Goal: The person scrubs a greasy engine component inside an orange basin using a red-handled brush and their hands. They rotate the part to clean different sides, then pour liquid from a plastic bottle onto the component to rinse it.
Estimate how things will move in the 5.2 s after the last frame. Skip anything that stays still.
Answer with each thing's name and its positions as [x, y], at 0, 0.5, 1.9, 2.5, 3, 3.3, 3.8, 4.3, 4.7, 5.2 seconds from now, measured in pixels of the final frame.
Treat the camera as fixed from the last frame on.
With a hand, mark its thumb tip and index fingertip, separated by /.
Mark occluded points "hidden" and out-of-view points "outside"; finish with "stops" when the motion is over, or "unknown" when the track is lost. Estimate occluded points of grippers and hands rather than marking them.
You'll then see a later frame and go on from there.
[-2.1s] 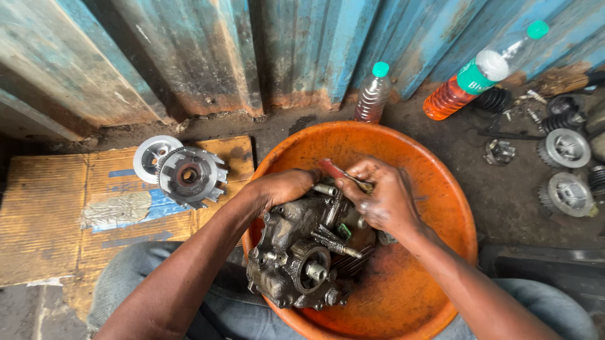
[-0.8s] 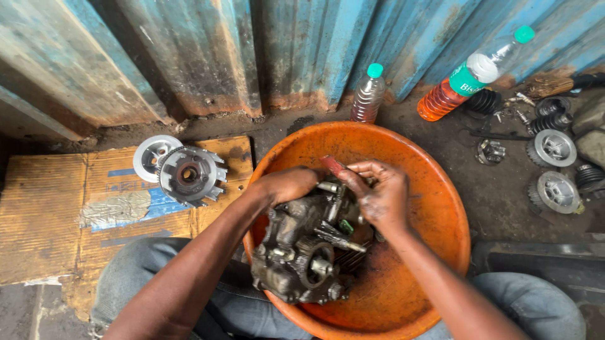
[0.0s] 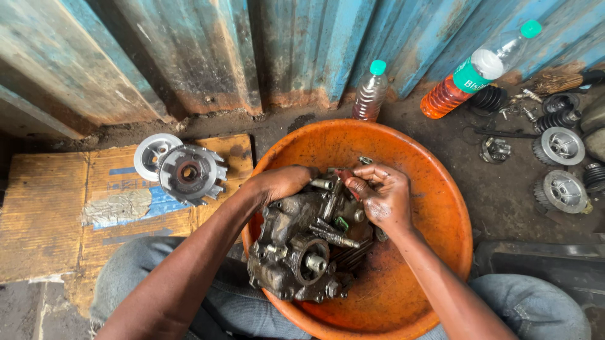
flat red scrubbing tool: [348, 179] [344, 178] [336, 154] [338, 164] [338, 166] [343, 159] [335, 162] [328, 166] [308, 167] [317, 174]
left hand: [317, 179]/[321, 189] [315, 178]/[325, 185] [319, 182]/[325, 193] [327, 184]/[331, 194] [326, 185]/[332, 194] [324, 185]/[330, 198] [325, 185]/[325, 200] [318, 180]/[329, 192] [316, 176]/[324, 194] [316, 181]/[320, 197]
right hand: [347, 180]/[350, 175] [349, 180]/[351, 175] [341, 165]/[352, 172] [345, 177]/[353, 180] [343, 178]/[352, 178] [354, 177]/[364, 175] [345, 175]/[350, 174] [332, 175]/[343, 174] [339, 190]/[329, 171] [338, 201]/[333, 178]

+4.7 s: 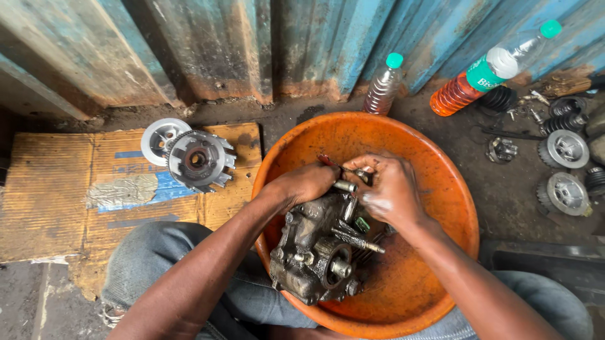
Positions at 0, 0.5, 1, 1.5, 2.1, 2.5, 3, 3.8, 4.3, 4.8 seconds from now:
flat red scrubbing tool: [329, 161] [337, 168] hidden hidden [348, 170] [354, 146] [366, 147] [376, 176] [380, 179] [372, 187]
left hand: [337, 171]/[343, 189] [336, 175]/[338, 191] [336, 177]/[341, 192] [343, 177]/[353, 192] [345, 173]/[351, 190] [341, 176]/[351, 189] [340, 170]/[350, 186] [348, 185]/[350, 201] [339, 176]/[352, 194] [341, 170]/[348, 189]
right hand: [359, 186]/[351, 166] [357, 196]/[353, 173] [361, 194]/[357, 174] [360, 179]/[361, 167] [365, 192]/[360, 181] [374, 163]/[371, 158] [367, 173]/[371, 174] [379, 186]/[395, 189] [382, 186]/[394, 191] [395, 196]/[394, 196]

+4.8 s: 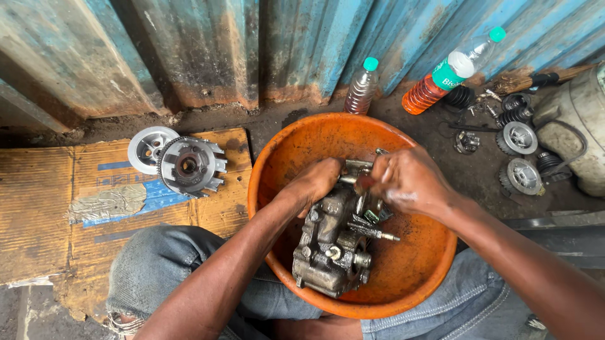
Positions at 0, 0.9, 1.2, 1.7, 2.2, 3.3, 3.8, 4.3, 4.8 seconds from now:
greasy metal engine casing: [336, 232] [322, 223] [315, 219] [316, 218] [316, 215] [320, 227] [321, 225] stops
flat red scrubbing tool: [367, 179] [368, 219] [368, 229] stops
worn bristle brush with metal band: hidden hidden hidden hidden hidden [381, 166] [375, 164] [369, 167] [380, 178]
left hand: [337, 167]/[344, 184] [327, 155]/[333, 178] [313, 154]/[321, 172] [313, 155]/[321, 174] [314, 155]/[320, 177] [332, 169]/[342, 176] [336, 174]/[342, 178] [344, 171]/[351, 176] [337, 162]/[340, 176]
right hand: [388, 186]/[387, 187] [399, 211]/[389, 209] [377, 215]/[380, 180] [388, 192]/[387, 181] [348, 169]/[347, 176] [373, 177]/[367, 163] [375, 175]/[371, 164] [380, 184]/[377, 169] [376, 185]/[374, 174]

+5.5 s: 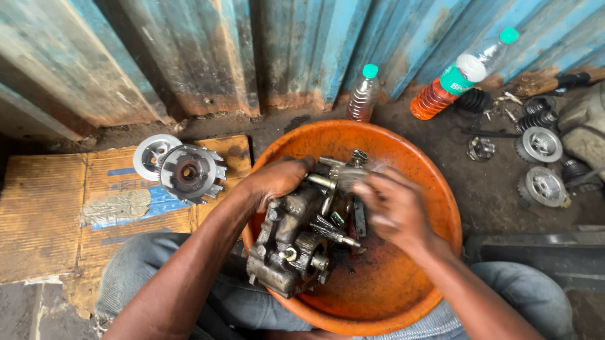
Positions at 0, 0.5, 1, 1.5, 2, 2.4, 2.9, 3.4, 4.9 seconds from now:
greasy metal engine casing: [298, 229] [297, 229] [301, 227] [299, 227] [313, 226] [308, 223] [286, 207] [329, 224] [327, 232]
flat red scrubbing tool: [355, 240] [355, 240] [355, 240] [355, 240] [354, 240] [353, 240] [352, 239] [401, 173] [330, 161]
worn bristle brush with metal band: [353, 179] [340, 198] [339, 194] [363, 192] [397, 236] [380, 238] [380, 238] hidden hidden
left hand: [314, 158]/[323, 184] [308, 163]/[315, 187] [307, 161]/[313, 187] [305, 170]/[312, 177] [300, 177]/[310, 178] [265, 168]/[299, 172] [257, 151]/[271, 157] [313, 172]/[321, 186] [299, 182]/[304, 197]
right hand: [362, 192]/[359, 188] [344, 206]/[343, 202] [346, 201]/[344, 197] [374, 200]/[367, 195] [390, 227]/[384, 224] [378, 210]/[376, 191] [360, 225]/[365, 228] [394, 193]/[389, 186] [334, 174]/[342, 186]

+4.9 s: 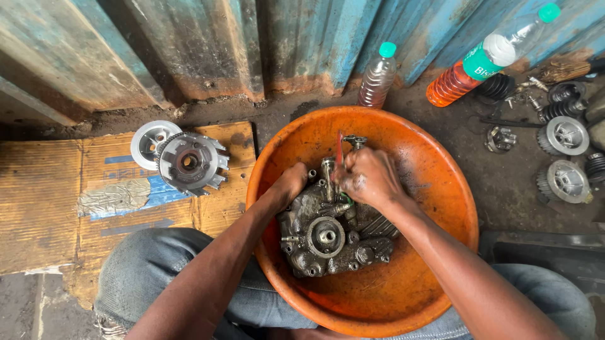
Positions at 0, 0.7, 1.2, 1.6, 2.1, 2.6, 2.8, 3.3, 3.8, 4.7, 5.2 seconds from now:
flat red scrubbing tool: [340, 153] [333, 171] [316, 181] [314, 185] [303, 164] [314, 168] [317, 151] [307, 152] [308, 145] [310, 154] [310, 147]
left hand: [302, 170]/[308, 185] [303, 169]/[307, 182] [308, 174]/[308, 184] [308, 176]/[311, 179] [305, 173]/[316, 179] [299, 173]/[300, 177] [297, 167]/[298, 167] [306, 163]/[295, 155] [316, 151]/[295, 152] [312, 165]/[305, 158] [316, 155]/[306, 154]
right hand: [341, 164]/[350, 177] [340, 188]/[354, 185] [328, 184]/[331, 180] [330, 185]/[332, 182] [331, 166]/[329, 171] [350, 175]/[338, 176] [336, 159]/[332, 153] [330, 165]/[323, 158] [337, 162]/[337, 157] [337, 162]/[330, 161] [342, 160]/[337, 157]

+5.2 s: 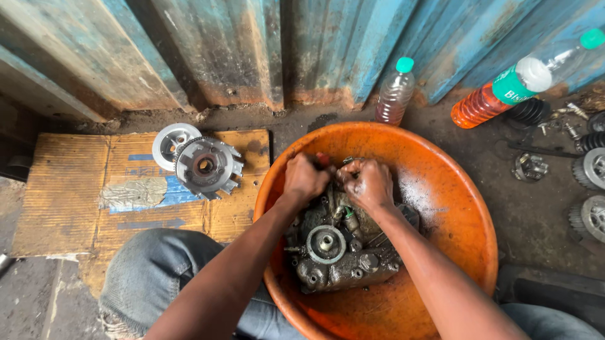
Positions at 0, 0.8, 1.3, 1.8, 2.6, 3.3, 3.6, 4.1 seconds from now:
flat red scrubbing tool: [324, 161] [336, 159] [335, 165] [326, 175] [329, 188] hidden hidden hidden
left hand: [329, 170]/[319, 168] [330, 175]/[326, 177] [328, 175]/[325, 166] [321, 182]/[313, 165] [324, 192]/[314, 178] [312, 182]/[311, 174] [310, 176]/[310, 170] [328, 195]/[310, 177]
right hand: [356, 177]/[351, 173] [345, 184]/[351, 181] [340, 185]/[347, 184] [344, 187]/[343, 183] [340, 187]/[343, 186] [332, 189]/[336, 187] [331, 189]/[341, 191] [351, 183]/[348, 185]

